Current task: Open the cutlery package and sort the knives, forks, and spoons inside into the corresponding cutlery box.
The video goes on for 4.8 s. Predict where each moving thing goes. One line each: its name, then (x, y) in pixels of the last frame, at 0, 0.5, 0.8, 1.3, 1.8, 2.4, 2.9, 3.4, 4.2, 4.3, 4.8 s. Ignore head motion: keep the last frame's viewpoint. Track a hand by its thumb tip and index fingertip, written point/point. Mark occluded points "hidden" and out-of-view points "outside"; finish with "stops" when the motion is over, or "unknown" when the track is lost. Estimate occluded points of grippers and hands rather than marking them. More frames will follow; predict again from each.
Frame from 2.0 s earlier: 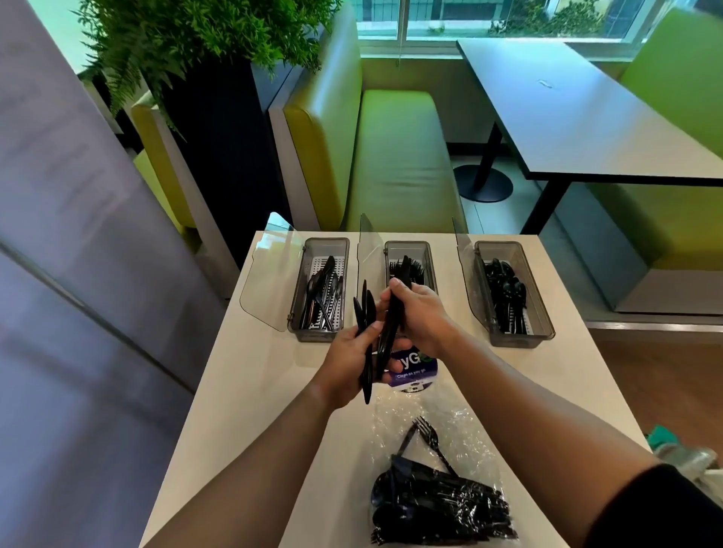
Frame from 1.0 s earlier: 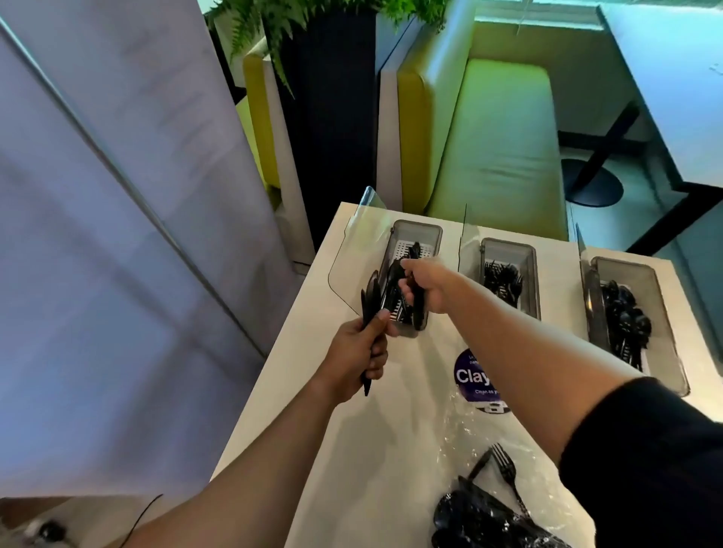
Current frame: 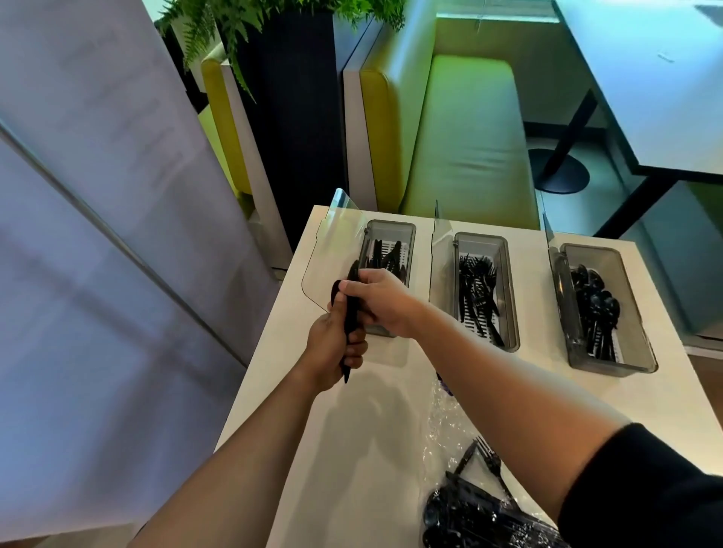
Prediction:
clear plastic cutlery bag: (486, 480) (486, 480) (486, 480) (486, 480) (486, 480) (486, 480) (486, 480) (486, 480) (498, 507) stops
black plastic knife: (350, 319) (377, 270) (386, 242) (395, 290) hidden hidden hidden hidden hidden hidden hidden
black plastic spoon: (342, 325) (368, 281) (370, 250) (379, 279) (376, 287) (487, 229) (629, 262) (617, 326) hidden hidden hidden
bundle of mixed black cutlery: (488, 520) (488, 520) (488, 520) (488, 520) (488, 520) (488, 520) (488, 520) (488, 520) (495, 538) (494, 542) (492, 528)
left hand: (343, 289)/(366, 322) (357, 275)/(389, 294) (370, 255)/(386, 268) (388, 301)/(385, 303) (362, 300)/(372, 304) (461, 255)/(463, 266) (571, 308)/(564, 296) (574, 335)/(568, 305) (467, 434)/(472, 434) (464, 437)/(470, 443) (520, 442)/(520, 440)
right hand: (343, 283)/(338, 293) (374, 242)/(369, 245) (404, 209)/(400, 219) (496, 254)/(479, 269) (508, 262)/(490, 277) (491, 226)/(476, 231) (620, 252)/(608, 256) (629, 330)/(621, 321) (538, 421)/(518, 430) (520, 431)/(510, 440) (508, 477)/(520, 476)

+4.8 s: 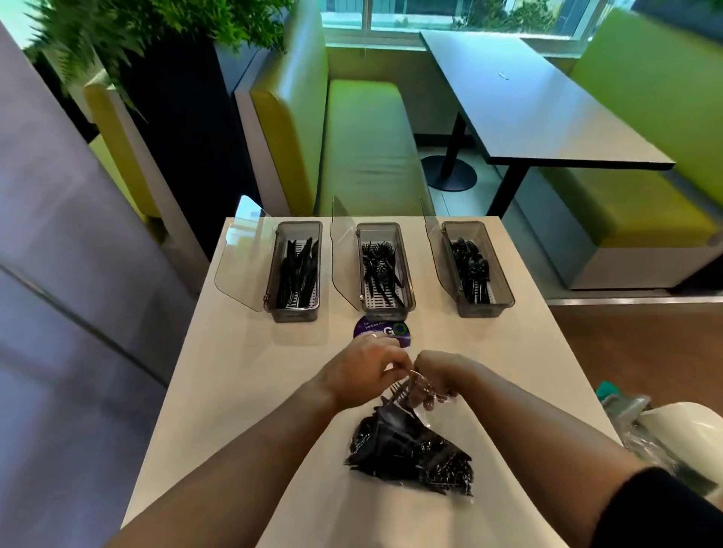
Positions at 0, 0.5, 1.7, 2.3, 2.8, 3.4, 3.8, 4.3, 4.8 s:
clear plastic cutlery bag: (411, 435) (408, 433) (392, 424) (407, 409) (412, 391) (403, 388) (413, 391) stops
bundle of mixed black cutlery: (411, 454) (408, 458) (391, 451) (416, 411) (423, 390) (438, 315) (427, 265) (391, 313) (380, 312)
bundle of black cutlery, mostly forks: hidden hidden hidden (385, 433) (391, 418) (388, 418) (394, 418) stops
left hand: (409, 366)/(411, 366) (391, 345)/(395, 344) (418, 335)/(409, 332) (370, 357)/(373, 359) (364, 375)/(364, 363) (343, 397)/(346, 390) (400, 318)/(390, 302) (405, 331)/(408, 306) (398, 321)/(397, 332)
right hand: (414, 406)/(423, 402) (403, 379)/(409, 381) (353, 429)/(369, 412) (394, 413)/(388, 406) (403, 398)/(403, 389) (417, 313)/(418, 310) (410, 250)/(414, 254) (372, 296)/(369, 294) (362, 289)/(365, 301)

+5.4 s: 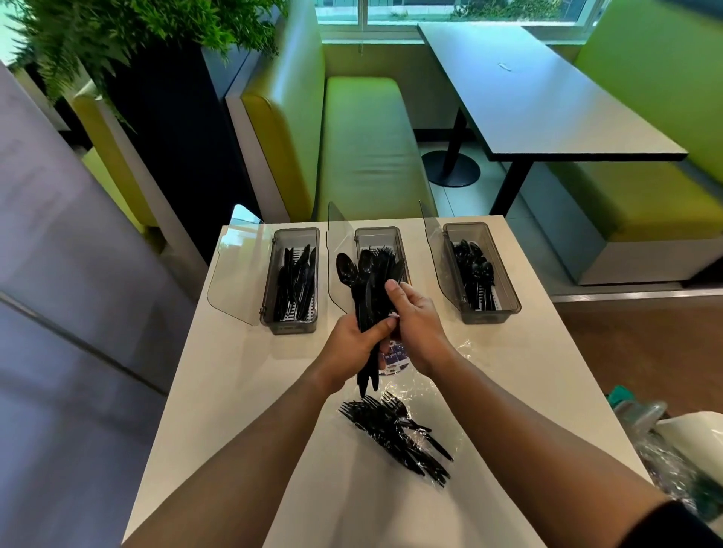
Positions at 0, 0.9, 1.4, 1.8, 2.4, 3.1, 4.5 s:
bundle of mixed black cutlery: (371, 320) (369, 324) (359, 331) (358, 334) (346, 322) (271, 322) (298, 322)
bunch of black plastic knives: hidden (399, 287) (408, 282) (429, 265) (441, 278) (337, 258) hidden
left hand: (392, 318)/(391, 332) (390, 331)/(385, 339) (381, 333)/(377, 344) (379, 340)/(376, 349) (365, 329)/(363, 341) (291, 331)/(292, 340) (319, 326)/(324, 333)
right hand: (389, 281)/(372, 291) (394, 272)/(386, 271) (419, 255)/(411, 255) (442, 237)/(435, 238) (446, 247)/(441, 246) (322, 228)/(321, 230) (394, 189)/(370, 194)

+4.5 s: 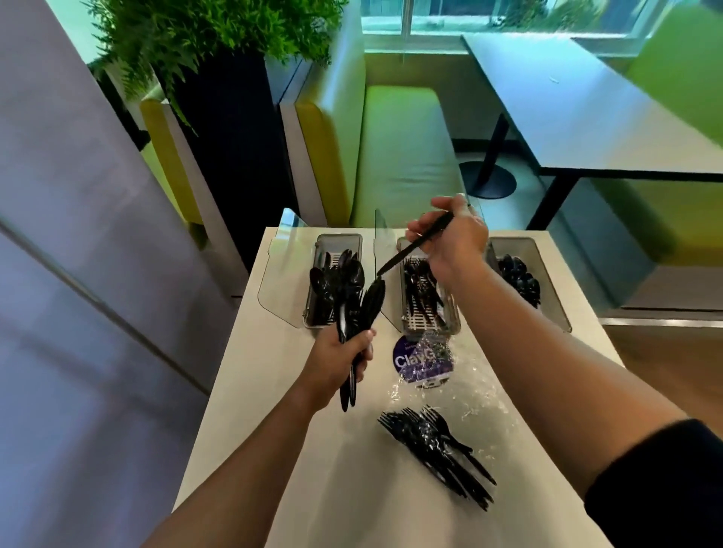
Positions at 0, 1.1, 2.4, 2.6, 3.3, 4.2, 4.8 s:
bundle of mixed black cutlery: (348, 328) (337, 323) (329, 318) (353, 329) (425, 341) (394, 335) (402, 330)
few black plastic knives: (416, 243) (390, 264) hidden hidden hidden hidden hidden
few black plastic spoons: hidden hidden (351, 254) (414, 232) (478, 258) (526, 294) hidden
left hand: (370, 333)/(373, 340) (356, 317)/(363, 322) (349, 310)/(357, 326) (376, 321)/(376, 338) (453, 349)/(441, 364) (410, 321)/(421, 331) (424, 319)/(431, 330)
right hand: (455, 200)/(430, 204) (390, 239)/(380, 254) (358, 229)/(356, 231) (407, 204)/(402, 206) (449, 248)/(457, 244) (523, 283)/(519, 279) (456, 269)/(451, 269)

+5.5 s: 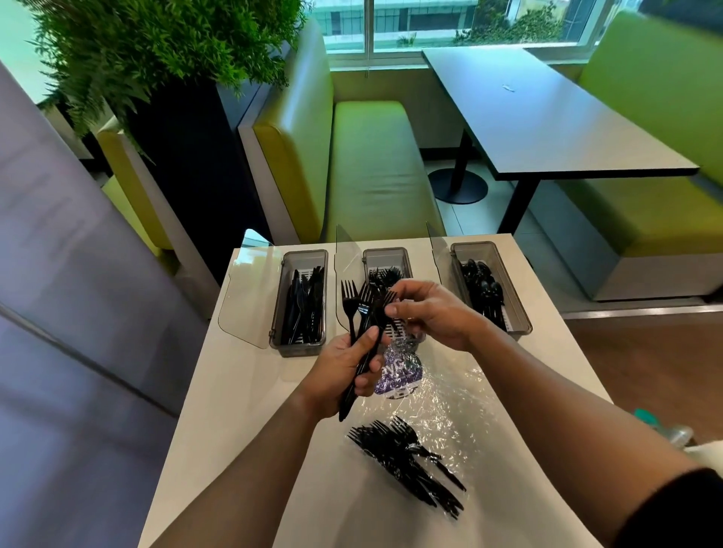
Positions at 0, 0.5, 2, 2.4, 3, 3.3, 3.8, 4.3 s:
bundle of mixed black cutlery: (361, 348) (360, 350) (364, 361) (365, 356) (337, 350) (313, 340) (290, 312) (300, 305)
few black plastic forks: (378, 328) (431, 295) (412, 335) (422, 274) (396, 304) (389, 304) (383, 296) hidden
left hand: (377, 329)/(389, 342) (378, 335)/(391, 346) (383, 347)/(383, 354) (383, 350)/(386, 354) (355, 334)/(361, 341) (312, 307)/(336, 323) (294, 301)/(299, 304) (291, 305)/(293, 301)
right hand: (387, 311)/(391, 306) (412, 270)/(412, 268) (361, 309)/(373, 310) (412, 235)/(406, 241) (385, 295)/(383, 293) (379, 281)/(382, 275) (386, 303)/(382, 293) (407, 297)/(393, 291)

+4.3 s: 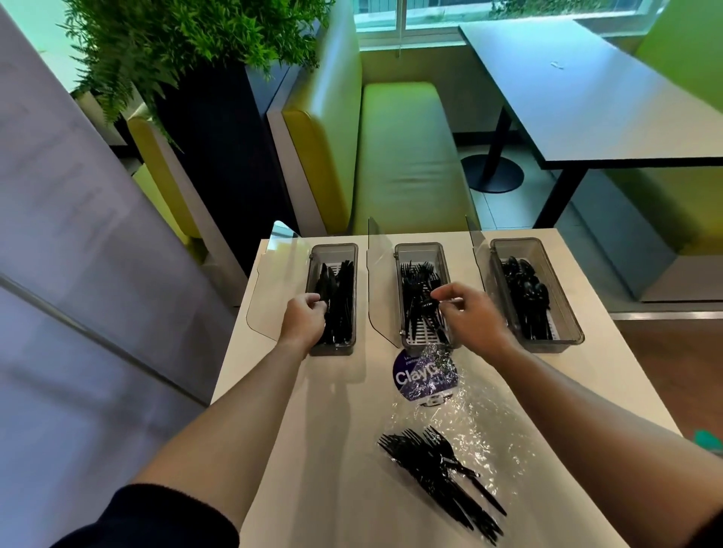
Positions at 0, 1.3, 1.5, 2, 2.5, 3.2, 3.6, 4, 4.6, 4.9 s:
clear plastic cutlery bag: (459, 436) (477, 432) (470, 435) (483, 421) (469, 432) (473, 492) (463, 530) stops
bundle of black cutlery, mostly forks: (444, 477) (463, 451) (460, 453) (449, 437) (483, 423) (536, 353) (477, 354) (453, 366) (444, 359) (443, 358)
left hand: (320, 303)/(322, 299) (442, 374)/(449, 380) (450, 372)/(459, 379) (460, 361)/(464, 367) (429, 359)/(442, 365) (403, 410)/(405, 422) (469, 377)/(462, 364) (463, 390)/(466, 393) (459, 356)/(463, 376) (457, 352)/(471, 375)
right hand: (446, 300)/(432, 294) (484, 442)/(472, 433) (478, 448)/(473, 446) (442, 457)/(432, 436) (463, 432)/(455, 418) (502, 337)/(513, 339) (450, 335)/(445, 340) (424, 353)/(421, 357) (458, 314)/(439, 321) (460, 318)/(439, 325)

